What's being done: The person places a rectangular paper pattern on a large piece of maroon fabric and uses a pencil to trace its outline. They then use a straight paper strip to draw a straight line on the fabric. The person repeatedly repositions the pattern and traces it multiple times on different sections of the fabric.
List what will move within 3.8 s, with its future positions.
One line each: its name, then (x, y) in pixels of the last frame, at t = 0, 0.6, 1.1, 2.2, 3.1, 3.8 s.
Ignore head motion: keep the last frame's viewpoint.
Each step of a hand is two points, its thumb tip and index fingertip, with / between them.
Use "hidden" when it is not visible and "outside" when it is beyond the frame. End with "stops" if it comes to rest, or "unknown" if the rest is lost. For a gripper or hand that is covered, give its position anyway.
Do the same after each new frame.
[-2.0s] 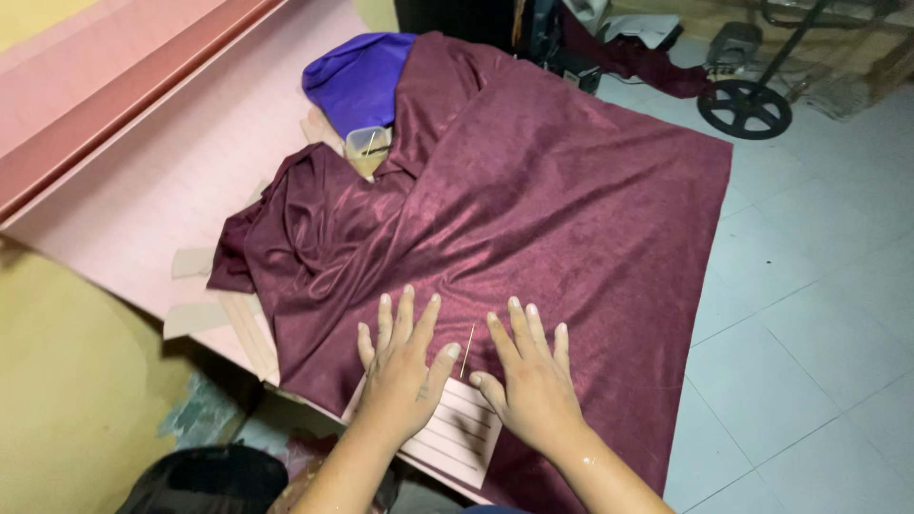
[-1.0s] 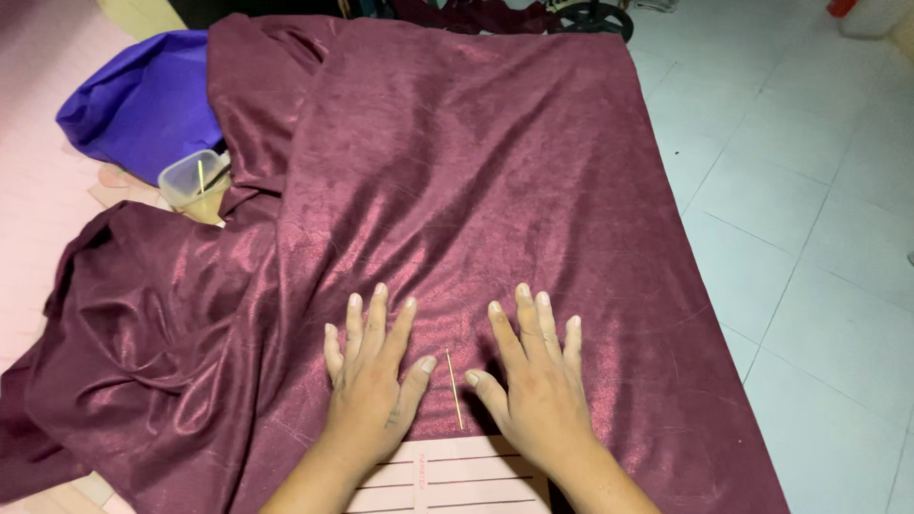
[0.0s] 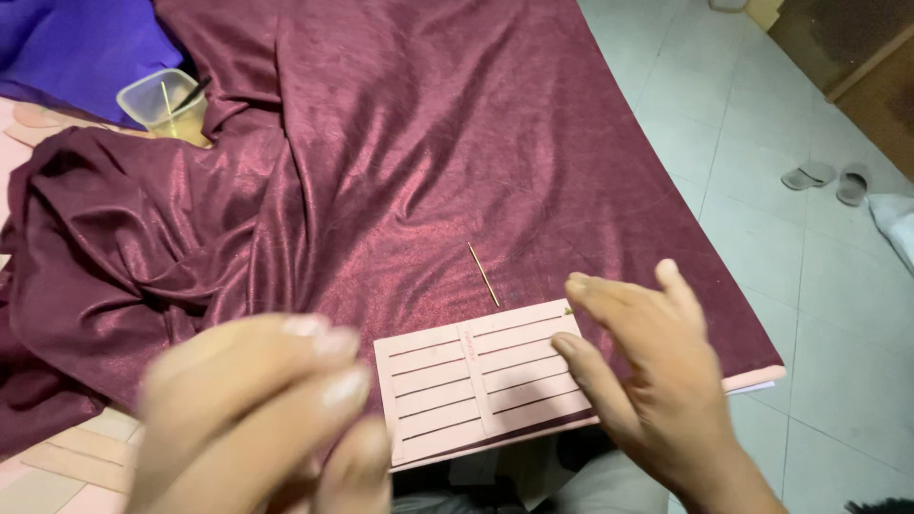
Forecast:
pink slotted rectangular pattern: (483, 381) (483, 381) (483, 381) (602, 283) (662, 261) (490, 318)
thin gold marking pencil: (484, 274) (484, 274) (472, 262) (716, 315) (754, 330) (578, 264)
left hand: (398, 389)/(366, 353) (403, 405)/(396, 373) (395, 437)/(390, 401) (388, 495)/(381, 465) (374, 437)/(369, 388) (360, 392)/(365, 349)
right hand: (563, 347)/(580, 294) (496, 307)/(496, 273) (486, 275)/(490, 265) (699, 304)/(688, 308) (750, 317)/(748, 315) (573, 270)/(566, 267)

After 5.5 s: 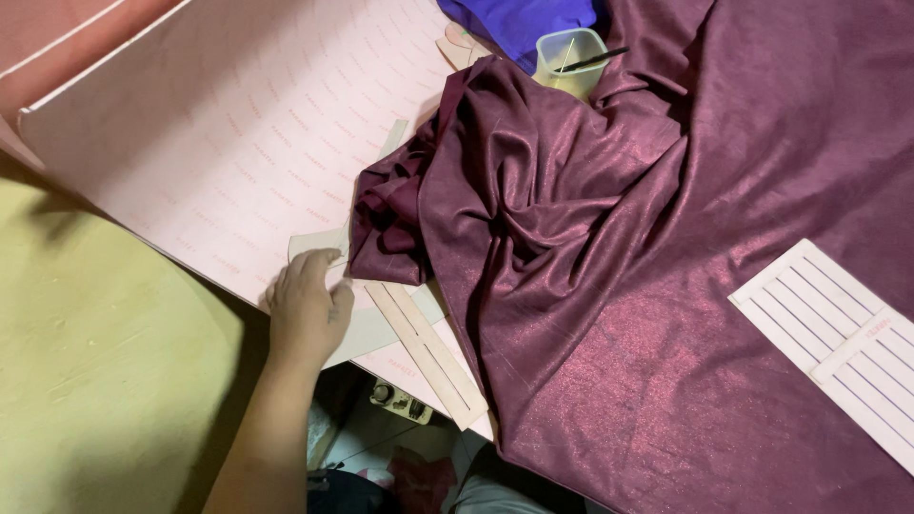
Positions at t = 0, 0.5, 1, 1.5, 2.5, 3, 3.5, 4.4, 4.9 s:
pink slotted rectangular pattern: hidden (852, 368) (847, 359) (848, 347) stops
thin gold marking pencil: hidden outside outside (733, 325) (431, 214) (524, 152) (456, 201) (419, 283) (422, 299)
straight narrow paper strip: (396, 137) (396, 137) (396, 137) (396, 137) (396, 137) (396, 137) (396, 137) (396, 137) (379, 231)
large maroon fabric: (671, 243) (671, 243) (692, 285) (718, 293) (662, 166) (684, 170) (665, 197) (672, 183) (710, 307)
left hand: (350, 282)/(338, 254) (359, 249)/(328, 218) (374, 234)/(341, 220) (392, 227)/(369, 223) (388, 222)/(380, 214) (443, 244)/(418, 213) (422, 246)/(404, 218) (438, 190)/(452, 162) (356, 185)/(364, 180)

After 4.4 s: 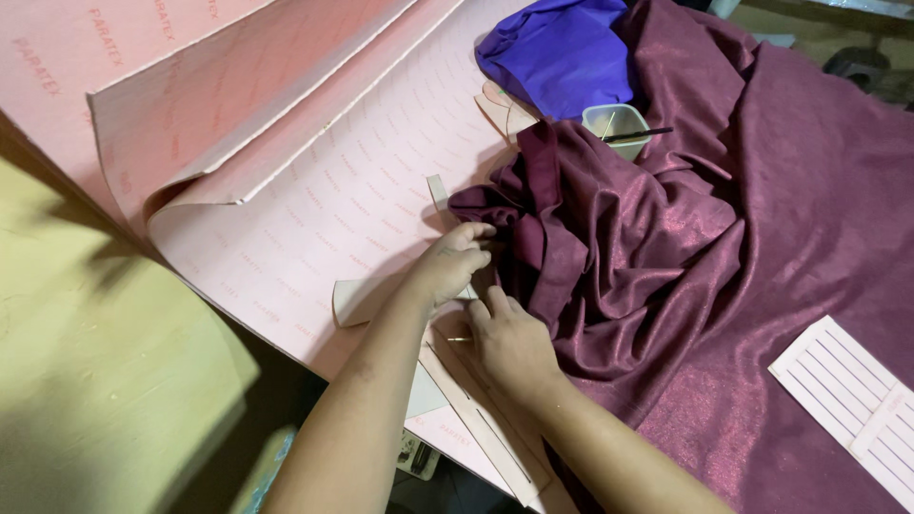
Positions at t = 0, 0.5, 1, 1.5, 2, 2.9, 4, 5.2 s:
thin gold marking pencil: (461, 340) (471, 359) outside outside outside outside outside outside
straight narrow paper strip: (440, 200) (430, 286) (819, 495) outside outside outside outside outside
large maroon fabric: (707, 257) (748, 384) stops
left hand: (495, 250)/(504, 221) (418, 241)/(426, 236) outside/(733, 508) (667, 494)/(697, 475) (671, 483)/(697, 470) outside/(718, 509) outside/(684, 509) outside/(708, 507)
right hand: (477, 326)/(478, 309) (497, 351)/(492, 335) outside outside outside outside outside outside

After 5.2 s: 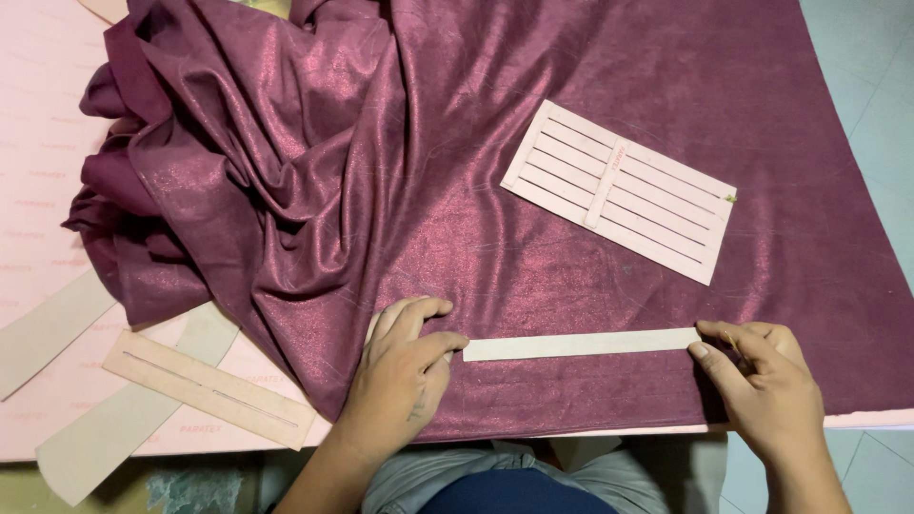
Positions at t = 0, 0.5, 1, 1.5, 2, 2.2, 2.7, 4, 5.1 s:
thin gold marking pencil: (735, 350) (737, 356) (735, 356) (737, 355) (554, 345) (490, 338) (489, 327) (474, 328) (486, 332)
straight narrow paper strip: (581, 344) (580, 345) (580, 346) (577, 347) (584, 344) (606, 342) stops
left hand: (447, 360)/(460, 340) (465, 365)/(461, 343) (467, 365)/(465, 344) (576, 425)/(580, 361) (574, 459)/(579, 396) (565, 433)/(582, 383) (562, 428)/(580, 377) (564, 422)/(586, 376) (564, 418)/(583, 378)
right hand: (696, 349)/(705, 327) (708, 349)/(707, 328) (704, 349)/(705, 328) (705, 349)/(706, 330) (561, 351)/(548, 343) (489, 345)/(491, 344) (481, 344)/(483, 336) (473, 344)/(472, 331) (476, 348)/(479, 339)

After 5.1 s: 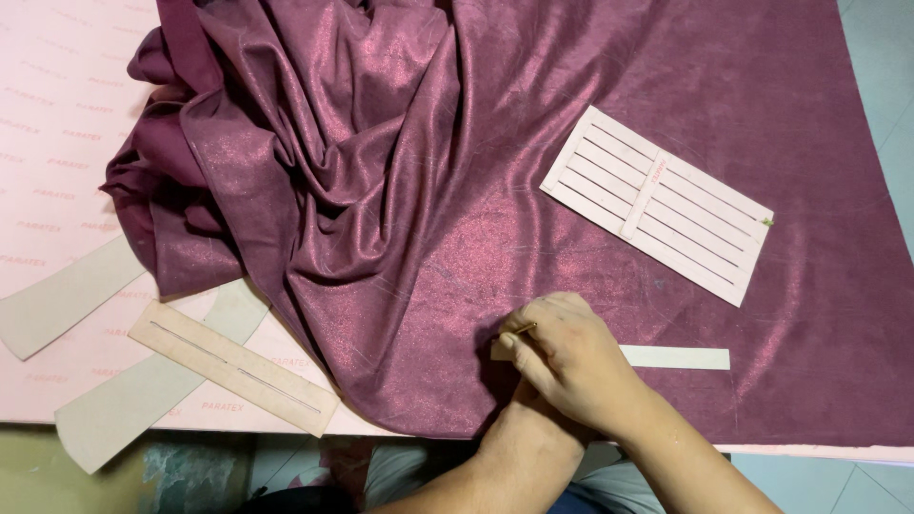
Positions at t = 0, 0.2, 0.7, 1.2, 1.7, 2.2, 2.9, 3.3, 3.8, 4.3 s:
thin gold marking pencil: (518, 331) (524, 333) (560, 344) (549, 344) (685, 355) (764, 397) (792, 409) (802, 391) (784, 390) (779, 395)
straight narrow paper strip: (628, 356) (629, 356) (608, 355) (608, 355) (601, 356) (609, 359) (613, 359) (615, 359) (613, 361) (607, 360)
left hand: (580, 425)/(602, 386) (576, 435)/(598, 393) (575, 438)/(604, 384) (574, 436)/(599, 391) (587, 436)/(614, 376) (639, 401)/(635, 377) (642, 378)/(649, 356) (643, 376)/(648, 354) (642, 377)/(648, 355) (624, 388)/(670, 360)
right hand: (507, 347)/(511, 338) (514, 345)/(518, 336) (554, 353)/(556, 348) (541, 349)/(542, 350) (678, 352)/(672, 352) (767, 395)/(744, 375) (812, 392)/(768, 379) (804, 380)/(767, 381) (780, 381)/(755, 378) (767, 384)/(750, 379)

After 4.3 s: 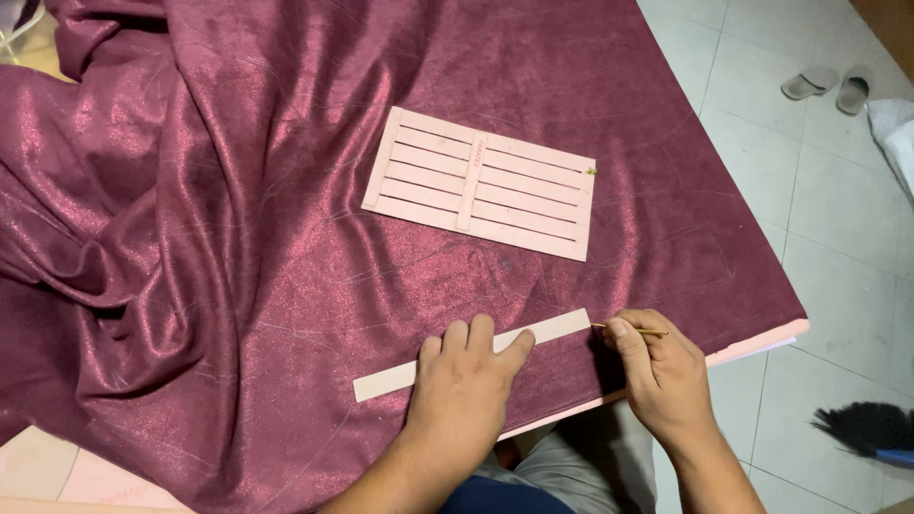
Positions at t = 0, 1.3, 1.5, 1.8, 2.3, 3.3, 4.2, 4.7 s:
thin gold marking pencil: (631, 330) (593, 320) (556, 327) (576, 322) (675, 318) (643, 329) (631, 322) (604, 333)
straight narrow paper strip: (473, 354) (473, 353) (473, 353) (474, 352) (475, 354) (477, 341) stops
left hand: (494, 376)/(528, 334) (502, 374)/(517, 340) (503, 373)/(517, 338) (502, 371)/(517, 340) (493, 364)/(508, 344) (520, 357)/(529, 328) (514, 346)/(528, 327) (511, 346)/(528, 324)
right hand: (618, 324)/(608, 322) (576, 319)/(566, 321) (546, 325)/(537, 328) (566, 315)/(560, 318) (663, 318)/(639, 314) (639, 329)/(627, 319) (620, 318)/(611, 317) (594, 329)/(584, 323)

